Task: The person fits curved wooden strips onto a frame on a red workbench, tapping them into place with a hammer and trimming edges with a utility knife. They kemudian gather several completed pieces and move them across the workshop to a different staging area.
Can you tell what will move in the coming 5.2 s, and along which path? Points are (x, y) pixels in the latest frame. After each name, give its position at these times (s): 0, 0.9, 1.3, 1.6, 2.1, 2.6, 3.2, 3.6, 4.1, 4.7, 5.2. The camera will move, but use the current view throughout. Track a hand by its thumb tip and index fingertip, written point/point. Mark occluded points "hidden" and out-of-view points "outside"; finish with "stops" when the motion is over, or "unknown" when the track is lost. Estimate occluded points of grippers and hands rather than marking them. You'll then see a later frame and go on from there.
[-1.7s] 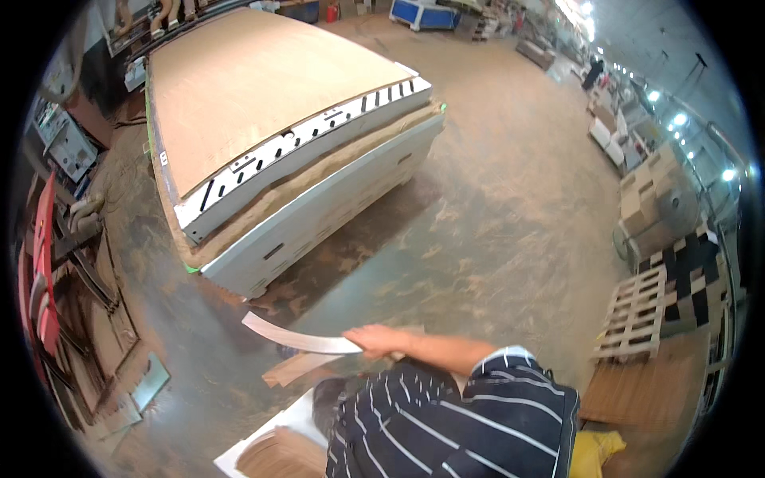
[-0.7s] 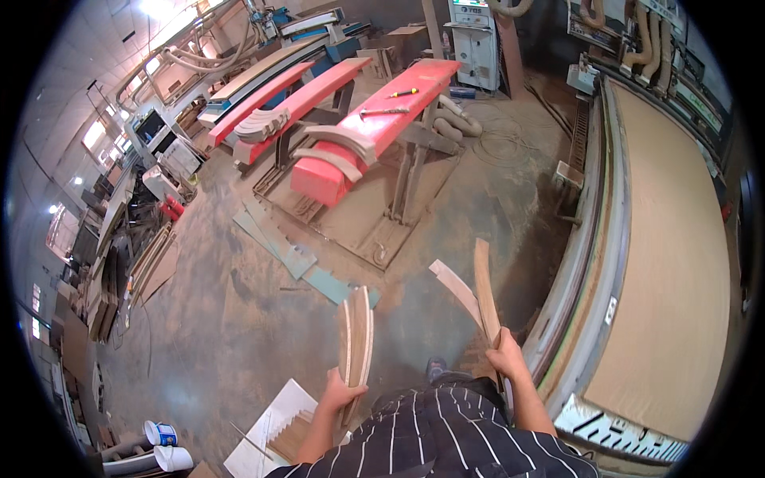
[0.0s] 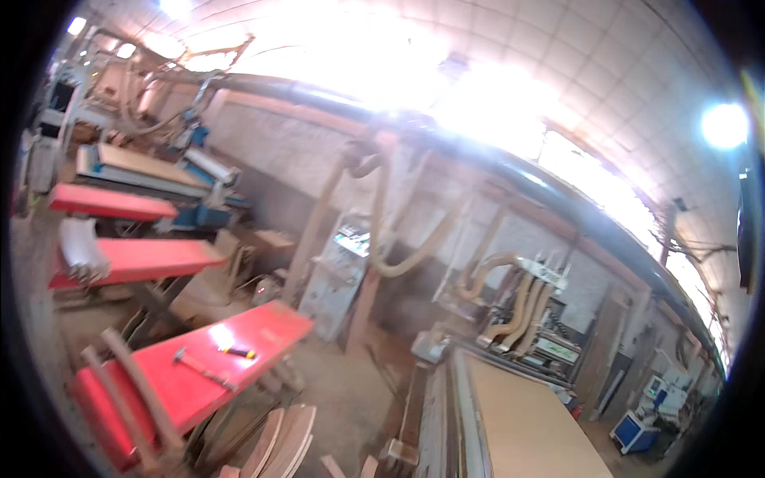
claw hammer with orange handle: (203, 370) (203, 370) (203, 370) (203, 370) (203, 370) (203, 370) (203, 370) (203, 370) (203, 370) (234, 410) (320, 361)
pair of curved wooden strips: (355, 467) (361, 400) (360, 375) (353, 367) (320, 362) (294, 355) (302, 354) (307, 352) (319, 351) stops
bundle of curved wooden strips: (281, 445) (289, 369) (301, 373) (286, 368) (299, 364) stops
left hand: outside/(234, 468) (294, 406)/(278, 397) (309, 388)/(286, 388) (292, 384)/(264, 384) (297, 402)/(283, 399) outside outside outside (229, 454)/(224, 445) (217, 458)/(210, 451) (261, 387)/(261, 379)
right hand: outside (371, 432)/(373, 424) (372, 398)/(368, 392) (369, 388)/(361, 381) (335, 382)/(327, 374) (304, 371)/(304, 359) (312, 366)/(313, 358) (319, 362)/(321, 357) (302, 371)/(297, 365) (260, 431)/(254, 422) (317, 391)/(322, 394)

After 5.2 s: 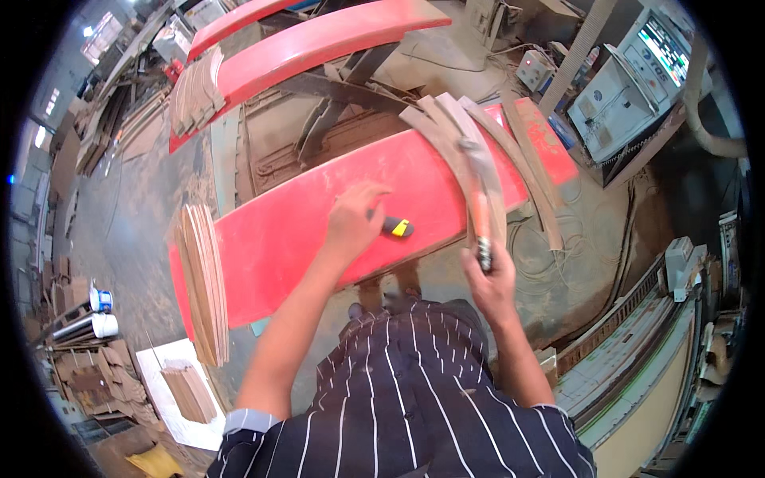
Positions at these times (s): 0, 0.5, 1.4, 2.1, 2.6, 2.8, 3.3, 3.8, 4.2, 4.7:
claw hammer with orange handle: (480, 209) (573, 252) (486, 205) (416, 224) (416, 229) (416, 232) (390, 258) (404, 238) (383, 266) (396, 288)
yellow and black utility knife: (392, 226) (392, 226) (392, 226) (392, 226) (392, 226) (392, 226) (392, 226) (398, 207) stops
single curved wooden strip: (454, 161) (452, 177) (250, 96) (140, 187) (166, 196) (172, 208) (162, 201) (159, 212) (167, 223) (254, 240)
left hand: (377, 205)/(383, 191) (426, 168)/(447, 156) (270, 150)/(234, 123) (165, 201)/(198, 172) (171, 189)/(208, 164) (162, 184)/(196, 156) (173, 201)/(207, 175) (175, 217)/(212, 193) (190, 231)/(213, 205) (281, 255)/(263, 229)
right hand: (463, 251)/(470, 258) (544, 269)/(543, 285) (473, 226)/(477, 242) (424, 247)/(431, 259) (428, 252)/(433, 265) (427, 255)/(430, 266) (414, 271)/(420, 270) (420, 254)/(424, 258) (408, 284)/(414, 288) (416, 308)/(420, 311)

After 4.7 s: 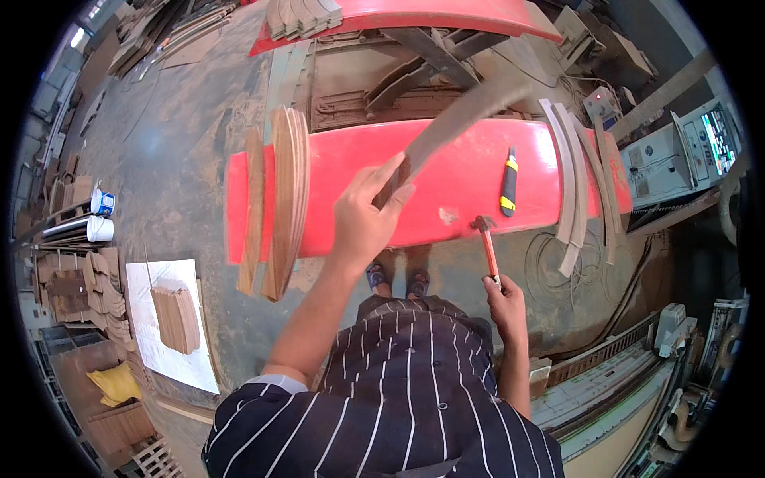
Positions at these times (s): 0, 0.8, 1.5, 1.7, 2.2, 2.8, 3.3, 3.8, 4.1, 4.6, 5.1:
claw hammer with orange handle: (490, 255) (497, 251) (484, 263) (474, 258) (479, 244) (478, 242) (477, 247) (494, 234) (486, 235) (473, 250) (481, 248)
single curved wooden strip: (412, 161) (422, 204) (431, 247) stops
left hand: (411, 188)/(397, 155) (414, 220)/(412, 217) (432, 255)/(432, 264) (432, 249)/(434, 260) stops
right hand: (487, 280)/(485, 284) (496, 273)/(493, 275) (488, 281)/(491, 272) (478, 274)/(484, 272) (480, 263)/(491, 267) (481, 259)/(489, 267) (486, 249)/(486, 266) (492, 243)/(493, 261) (488, 246)/(489, 262) (481, 264)/(487, 265) (483, 265)/(490, 266)

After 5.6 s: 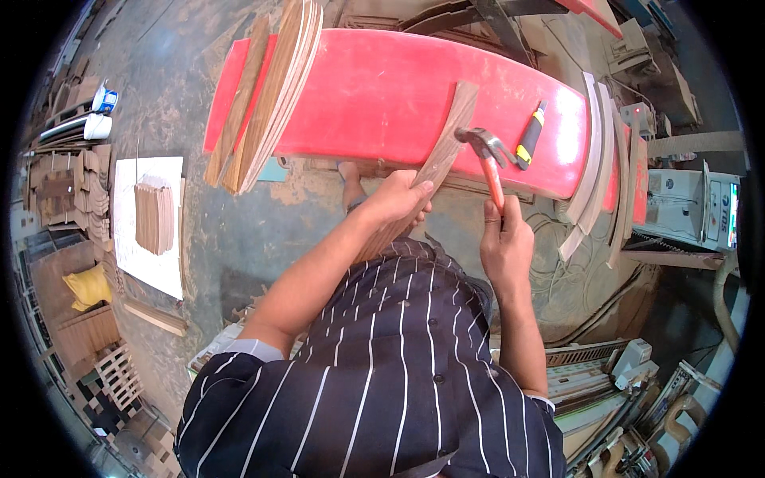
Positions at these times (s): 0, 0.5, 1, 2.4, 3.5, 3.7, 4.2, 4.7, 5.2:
claw hammer with orange handle: (495, 186) (507, 189) (511, 196) (500, 211) (484, 154) (471, 134) (467, 126) stops
single curved wooden strip: (430, 176) (428, 175) (411, 152) (405, 132) (427, 143) stops
left hand: (430, 183)/(431, 193) (427, 188)/(429, 188) (407, 177)/(402, 131) (400, 157)/(396, 118) (431, 157)/(436, 126) (434, 156)/(438, 127) (435, 157)/(435, 127) (433, 156)/(434, 125) (430, 157)/(433, 133)
right hand: (485, 205)/(495, 214) (499, 207)/(500, 210) (505, 223)/(510, 203) (507, 294)/(504, 230) (485, 76)/(484, 101) (455, 50)/(458, 74) (444, 44)/(451, 68) stops

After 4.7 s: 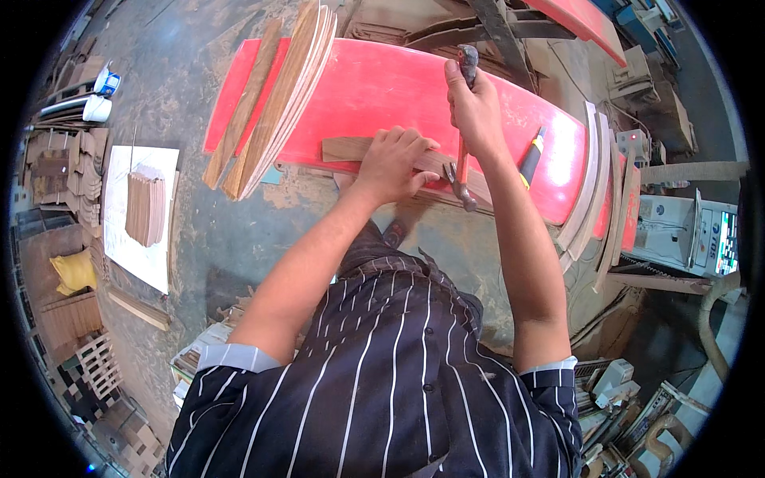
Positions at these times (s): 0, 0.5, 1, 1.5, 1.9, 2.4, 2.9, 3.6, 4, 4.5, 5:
claw hammer with orange handle: (464, 143) (466, 146) (471, 154) (489, 169) (465, 155) (470, 151) (471, 156) (476, 159) (490, 201) (516, 280) (516, 286)
single curved wooden strip: (424, 160) (423, 162) (420, 166) (420, 162) (419, 162) (420, 166) (419, 166) (419, 166) (422, 164) (430, 162) (466, 154)
left hand: (432, 174)/(435, 145) (428, 176)/(434, 152) (425, 179)/(434, 157) (428, 177)/(433, 152) (426, 178)/(434, 153) (425, 181)/(437, 156) (423, 180)/(437, 156) (426, 180)/(436, 157) (430, 181)/(434, 156) (427, 175)/(429, 150) (443, 160)/(453, 160)
right hand: (449, 63)/(450, 90) (454, 65)/(454, 92) (469, 83)/(467, 105) (499, 101)/(497, 124) (459, 70)/(458, 95) (470, 65)/(466, 89) (480, 72)/(481, 100) (502, 94)/(493, 117) (544, 193)/(529, 206) (556, 264)/(545, 277) (577, 284)/(561, 294)

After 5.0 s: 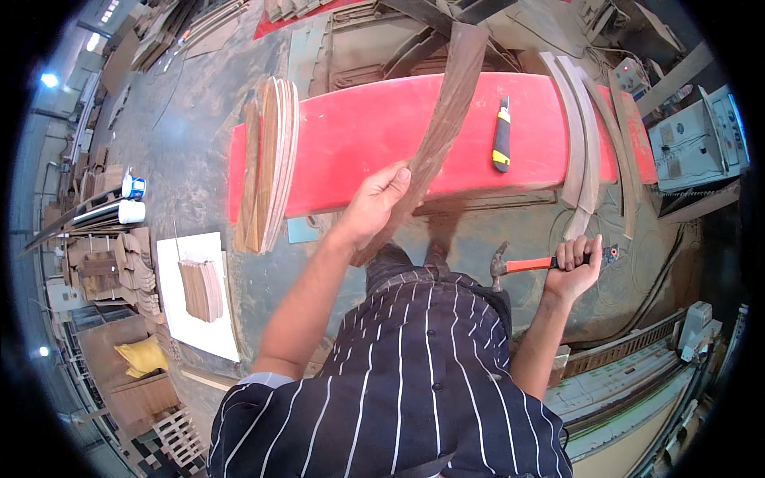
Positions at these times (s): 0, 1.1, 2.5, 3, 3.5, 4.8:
claw hammer with orange handle: (540, 263) (490, 214) (495, 202) (491, 204) (488, 203) (495, 206)
single curved wooden strip: (430, 155) (392, 174) (330, 156) (325, 127) (323, 126) (282, 158)
left hand: (407, 169)/(425, 165) (401, 195)/(385, 178) (300, 128)/(341, 110) (300, 141)/(345, 116) (298, 147)/(346, 123) (301, 145)/(307, 136)
right hand: (603, 237)/(589, 254) (520, 172)/(518, 193) (539, 193)/(533, 214) (519, 197)/(521, 213) (509, 193)/(511, 207) (520, 196)/(522, 211)

